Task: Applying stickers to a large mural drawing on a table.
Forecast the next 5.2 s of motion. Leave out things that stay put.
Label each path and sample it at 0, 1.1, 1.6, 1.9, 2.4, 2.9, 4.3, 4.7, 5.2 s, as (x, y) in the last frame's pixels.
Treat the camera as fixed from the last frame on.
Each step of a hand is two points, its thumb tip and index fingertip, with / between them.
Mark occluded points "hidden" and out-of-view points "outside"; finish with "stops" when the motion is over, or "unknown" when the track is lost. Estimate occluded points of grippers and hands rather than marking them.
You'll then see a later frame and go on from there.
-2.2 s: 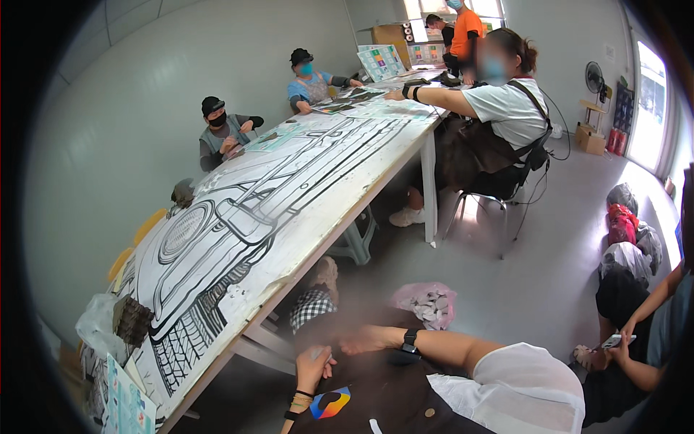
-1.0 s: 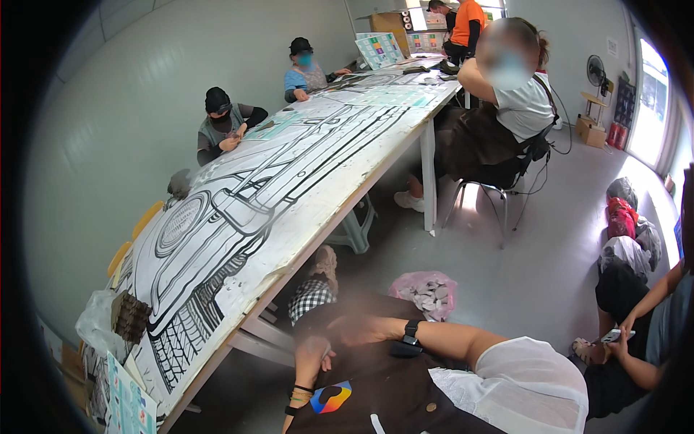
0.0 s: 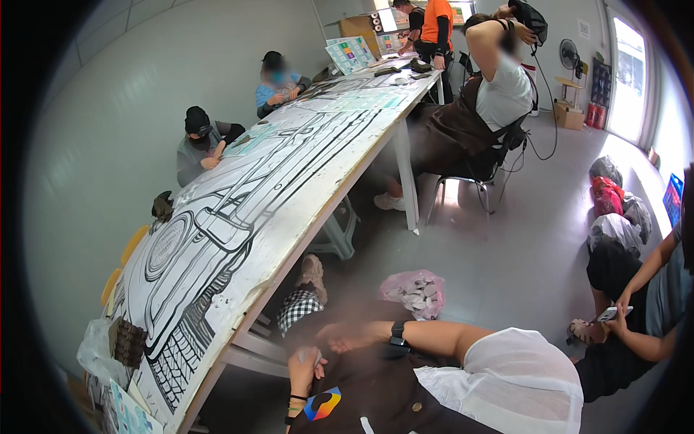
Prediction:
right hand: (330, 337)/(319, 337) (330, 337)/(318, 337) (330, 337)/(318, 338) (328, 332)/(317, 339) (328, 336)/(317, 338) (327, 332)/(318, 338) (333, 335)/(320, 336) (331, 331)/(322, 339) (330, 328)/(334, 336)

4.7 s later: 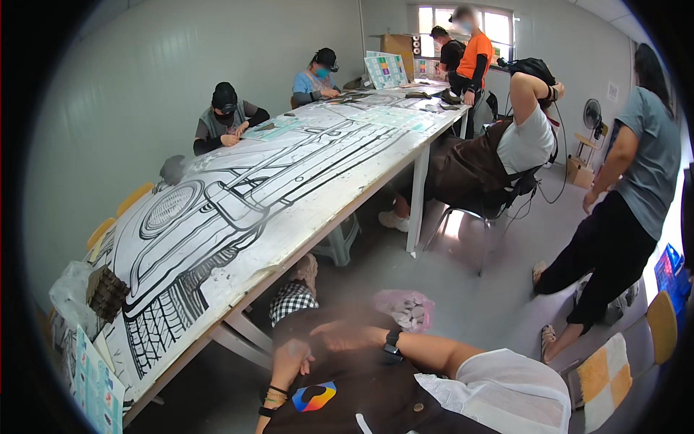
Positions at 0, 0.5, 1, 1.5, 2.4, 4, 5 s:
right hand: (323, 329)/(312, 335) (322, 326)/(324, 335) stops

